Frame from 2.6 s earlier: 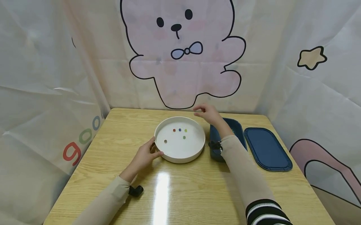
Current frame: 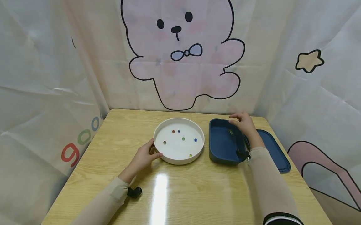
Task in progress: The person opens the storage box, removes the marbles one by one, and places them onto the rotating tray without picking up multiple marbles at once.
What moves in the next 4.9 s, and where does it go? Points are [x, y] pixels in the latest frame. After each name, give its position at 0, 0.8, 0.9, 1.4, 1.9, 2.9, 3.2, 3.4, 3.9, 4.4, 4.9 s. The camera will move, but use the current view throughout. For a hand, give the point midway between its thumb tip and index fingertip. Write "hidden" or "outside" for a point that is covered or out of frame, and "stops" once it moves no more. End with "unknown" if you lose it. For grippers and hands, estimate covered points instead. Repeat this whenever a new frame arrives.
yellow glass marble: hidden hidden hidden hidden hidden [230, 133] [230, 128] [228, 124] [226, 120] [219, 118] [208, 116]
right hand: [233, 119] [232, 124] [232, 125] [232, 126] [233, 129] [234, 133] [234, 127] [233, 123] [229, 119] [222, 117] [211, 115]

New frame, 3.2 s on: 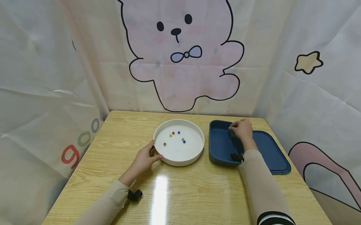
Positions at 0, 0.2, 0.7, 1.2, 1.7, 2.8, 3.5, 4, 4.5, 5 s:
yellow glass marble: [230, 129] [228, 126] [225, 121] [219, 119] [208, 117] [188, 116] [177, 118] [170, 121] [170, 134] [170, 134]
right hand: [234, 128] [233, 124] [229, 121] [222, 118] [211, 116] [190, 116] [178, 118] [172, 121] [172, 122] unknown

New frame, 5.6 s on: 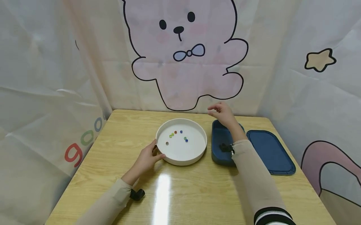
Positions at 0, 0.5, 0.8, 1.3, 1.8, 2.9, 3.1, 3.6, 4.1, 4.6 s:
right hand: [211, 111] [223, 113] [227, 114] [231, 116] [235, 118] [236, 125] [236, 126] [236, 129] [237, 132] [238, 134]

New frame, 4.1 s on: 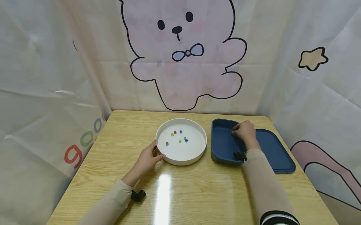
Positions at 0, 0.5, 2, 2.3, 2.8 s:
yellow-green glass marble: hidden [233, 133] [228, 120] [225, 118] [216, 116]
right hand: [237, 131] [237, 133] [232, 119] [228, 117] [219, 115]

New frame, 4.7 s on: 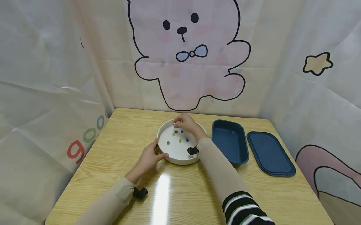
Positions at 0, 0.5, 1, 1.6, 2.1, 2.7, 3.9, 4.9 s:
right hand: [176, 124] [178, 120] [196, 115] [221, 113] [232, 114] [239, 119] [238, 131] [239, 134]

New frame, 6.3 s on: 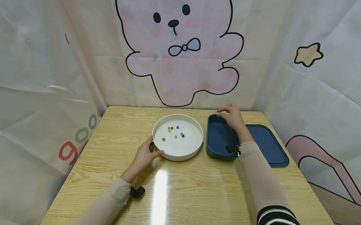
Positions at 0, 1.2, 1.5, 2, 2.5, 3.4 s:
reddish-brown glass marble: [217, 112] [182, 115] [176, 118] [172, 131] stops
right hand: [220, 113] [185, 115] [178, 118] [178, 116] [200, 108] [231, 112]

